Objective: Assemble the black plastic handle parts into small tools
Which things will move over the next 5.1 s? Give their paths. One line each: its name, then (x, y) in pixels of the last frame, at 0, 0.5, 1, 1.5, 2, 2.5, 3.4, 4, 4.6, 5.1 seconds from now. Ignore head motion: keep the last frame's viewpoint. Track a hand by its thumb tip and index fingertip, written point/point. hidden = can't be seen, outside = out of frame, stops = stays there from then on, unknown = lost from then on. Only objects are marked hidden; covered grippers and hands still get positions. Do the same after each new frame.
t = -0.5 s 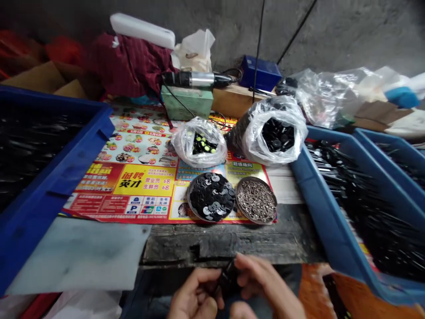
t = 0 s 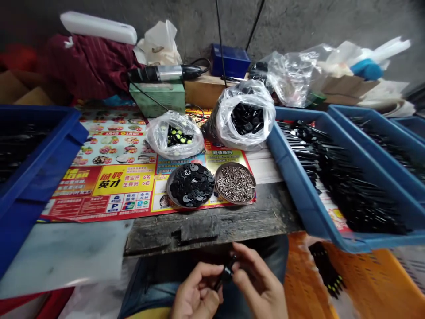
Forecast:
black plastic drawing compass: (224, 276) (230, 289) (232, 299) (240, 318) (235, 298) (238, 298) (232, 300) (238, 312) outside outside
right hand: (231, 272)/(232, 249) (233, 287)/(235, 290) (235, 295)/(238, 314) (247, 315)/outside (247, 283)/(237, 283) (237, 300)/(234, 292) (227, 306)/(221, 291) outside/(227, 303) outside/(235, 317) (248, 315)/(234, 302)

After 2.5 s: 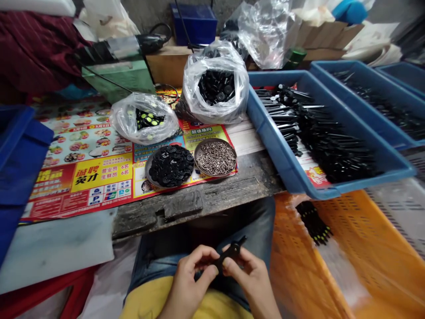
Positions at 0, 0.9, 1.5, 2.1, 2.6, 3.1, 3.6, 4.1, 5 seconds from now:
black plastic drawing compass: (225, 258) (221, 260) (225, 268) (229, 282) (228, 278) (223, 271) (226, 272) (230, 275) (230, 279)
left hand: (219, 268)/(219, 263) (216, 269)/(214, 265) (215, 272)/(212, 264) (231, 292)/(220, 274) (231, 290)/(222, 268) (227, 277)/(224, 263) (229, 279)/(228, 266) (230, 284)/(231, 271) (229, 287)/(233, 276)
right hand: (223, 259)/(222, 254) (216, 266)/(210, 255) (222, 275)/(215, 263) (237, 278)/(221, 272) (232, 268)/(221, 261) (226, 273)/(221, 259) (228, 273)/(233, 284) (230, 278)/(233, 287) (232, 280)/(233, 292)

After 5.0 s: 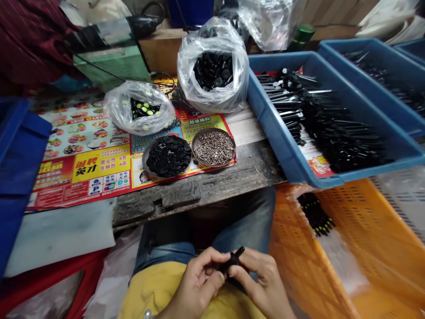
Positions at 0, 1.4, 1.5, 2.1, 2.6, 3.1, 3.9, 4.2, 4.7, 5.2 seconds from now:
black plastic drawing compass: (227, 265) (224, 260) (223, 259) stops
left hand: (225, 272)/(229, 262) (225, 267)/(227, 255) (225, 267)/(228, 255) (226, 265)/(225, 254) stops
right hand: (228, 266)/(229, 277) (226, 260)/(229, 273) (226, 260)/(229, 273) (227, 259)/(226, 263) (226, 258)/(222, 258) (227, 259)/(222, 255) stops

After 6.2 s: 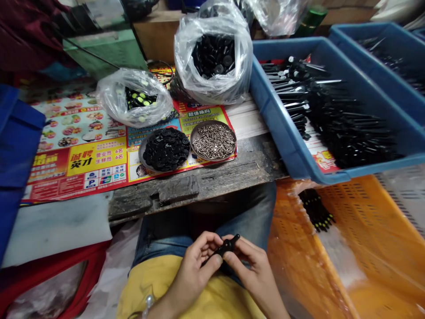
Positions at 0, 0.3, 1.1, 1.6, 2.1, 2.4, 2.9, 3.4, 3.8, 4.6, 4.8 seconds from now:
right hand: (225, 252)/(220, 249) (224, 252)/(220, 250) (225, 254)/(221, 252) (224, 252)/(220, 249) (225, 251)/(225, 261) (224, 252)/(226, 261) (224, 247)/(220, 247) (226, 248)/(222, 250) stops

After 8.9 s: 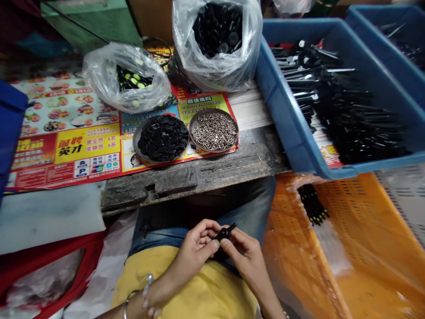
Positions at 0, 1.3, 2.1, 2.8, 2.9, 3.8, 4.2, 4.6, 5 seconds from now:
right hand: (222, 238)/(217, 237) (222, 238)/(217, 236) (224, 238)/(223, 247) (225, 241)/(224, 253) (225, 241)/(225, 256) (226, 239)/(229, 255) stops

